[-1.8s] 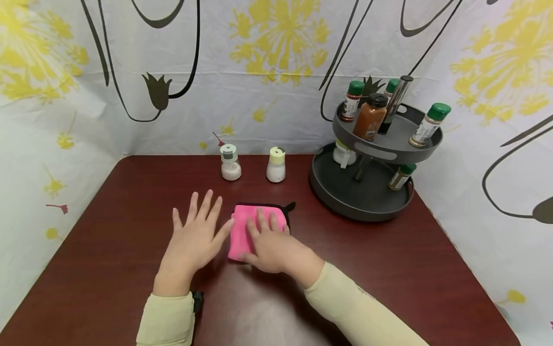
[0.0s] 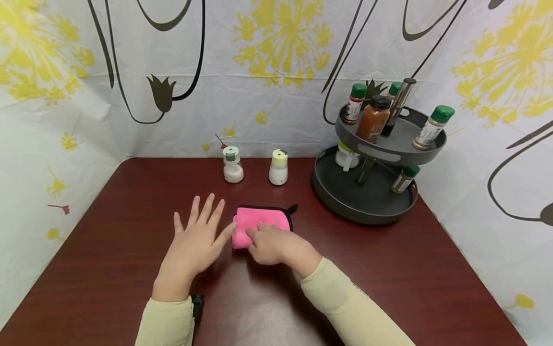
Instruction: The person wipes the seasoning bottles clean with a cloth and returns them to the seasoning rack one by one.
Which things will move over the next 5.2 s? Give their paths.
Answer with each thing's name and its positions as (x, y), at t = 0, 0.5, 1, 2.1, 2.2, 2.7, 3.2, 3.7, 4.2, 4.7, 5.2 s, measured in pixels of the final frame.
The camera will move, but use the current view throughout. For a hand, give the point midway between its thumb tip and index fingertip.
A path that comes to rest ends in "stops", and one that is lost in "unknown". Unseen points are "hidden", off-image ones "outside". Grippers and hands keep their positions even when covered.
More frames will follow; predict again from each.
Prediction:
pink cloth with black trim: (262, 224) (262, 225) (271, 214) (303, 216) (303, 217) (303, 215) (303, 214) (308, 195) (284, 196) (282, 197) (280, 199)
glass shaker with pale green and gray cap: (232, 164) (232, 164) (232, 164) (232, 164) (233, 162) (234, 163) (239, 157) (259, 165) (262, 213) (269, 218) (260, 214)
right hand: (251, 237) (258, 240) (272, 212) (318, 204) (317, 204) (317, 203) (317, 201) (320, 184) (287, 208) unknown

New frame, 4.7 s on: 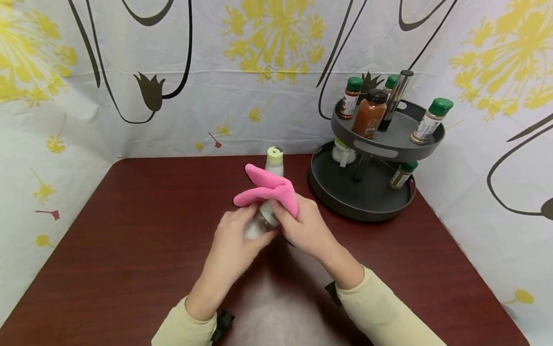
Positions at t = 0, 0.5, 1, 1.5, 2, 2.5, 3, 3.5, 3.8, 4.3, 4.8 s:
left hand: (275, 221) (261, 213) (274, 217) (274, 227) (271, 224) (279, 220) (280, 224) (268, 215) (280, 221) (267, 211) (280, 220)

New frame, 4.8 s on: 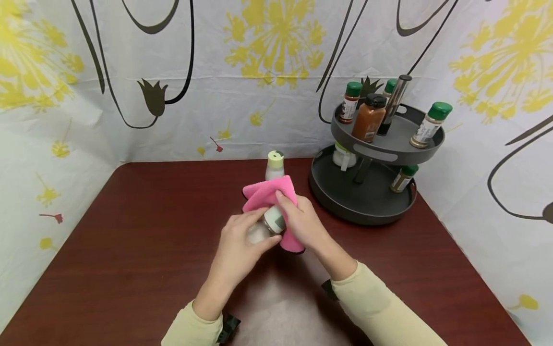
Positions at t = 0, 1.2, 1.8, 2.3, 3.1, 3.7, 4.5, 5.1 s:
pink cloth with black trim: (276, 196) (282, 209) (283, 199) (274, 202) (281, 206) (285, 208) (285, 204) (283, 234)
glass shaker with pale green and gray cap: (267, 225) (251, 209) (264, 221) (253, 221) (255, 217) (261, 214) stops
left hand: (279, 223) (264, 208) (276, 219) (267, 215) (270, 214) (273, 211) (273, 205) (269, 205)
right hand: (277, 199) (277, 207) (282, 202) (269, 204) (275, 204) (288, 206) (277, 205) (282, 214)

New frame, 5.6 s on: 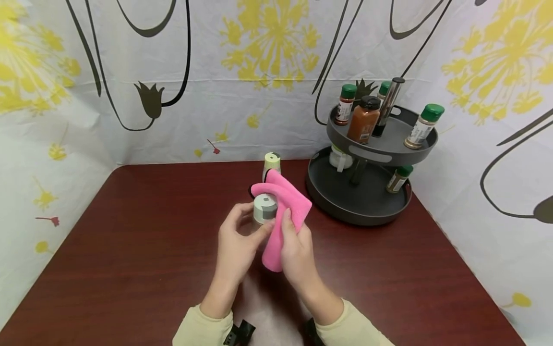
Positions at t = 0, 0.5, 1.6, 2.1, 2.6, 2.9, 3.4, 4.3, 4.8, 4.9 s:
pink cloth with black trim: (283, 211) (277, 242) (276, 240) (281, 204) (280, 234) (284, 209) (278, 239) (288, 217) (277, 241) (280, 241)
left hand: (273, 213) (264, 208) (262, 208) (266, 211) (266, 212) (271, 213) (265, 208) (274, 213) (269, 204) (272, 207)
right hand: (284, 209) (278, 223) (275, 223) (281, 207) (280, 216) (282, 211) (279, 217) (289, 207) (278, 222) (282, 216)

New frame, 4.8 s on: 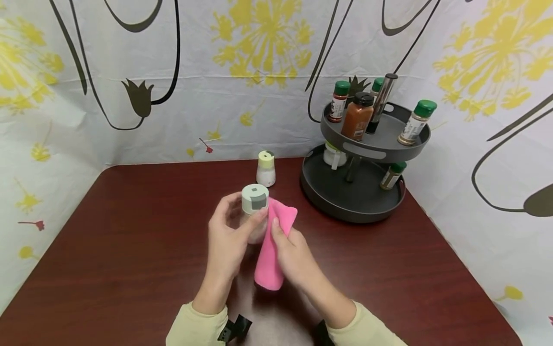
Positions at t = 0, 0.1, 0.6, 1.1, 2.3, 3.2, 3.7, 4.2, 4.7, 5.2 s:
pink cloth with black trim: (272, 240) (276, 240) (279, 213) (286, 200) (278, 216) (278, 222) (279, 196) (289, 206) (282, 231) (286, 211)
glass shaker with pale green and gray cap: (254, 211) (257, 213) (258, 210) (266, 214) (257, 211) (255, 213) (266, 221) (271, 222) (263, 219) (265, 217)
left hand: (263, 203) (266, 206) (266, 205) (273, 208) (263, 199) (261, 200) (272, 206) (276, 209) (270, 207) (271, 206)
right hand: (273, 222) (276, 215) (271, 211) (286, 196) (272, 217) (280, 217) (287, 200) (290, 202) (280, 215) (285, 215)

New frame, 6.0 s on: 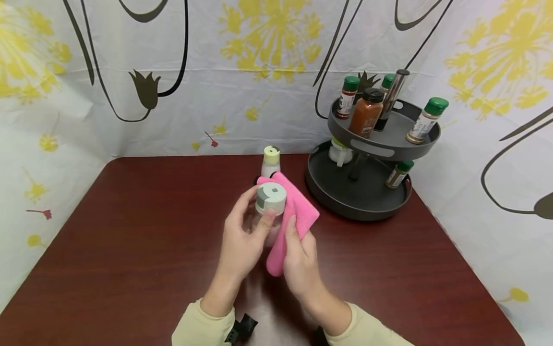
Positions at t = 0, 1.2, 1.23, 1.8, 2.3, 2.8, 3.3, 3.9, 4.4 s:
pink cloth with black trim: (292, 212) (293, 203) (294, 201) (287, 229) (294, 205) (278, 244) (290, 202) (295, 206) (279, 234)
glass shaker with pale green and gray cap: (270, 210) (272, 216) (272, 216) (264, 211) (269, 209) (250, 209) (267, 211) (272, 211) (257, 206)
left hand: (275, 199) (277, 202) (277, 203) (270, 198) (277, 200) (262, 195) (278, 206) (280, 205) (268, 198)
right hand: (288, 215) (296, 198) (298, 197) (284, 219) (289, 212) (285, 222) (282, 216) (296, 203) (278, 224)

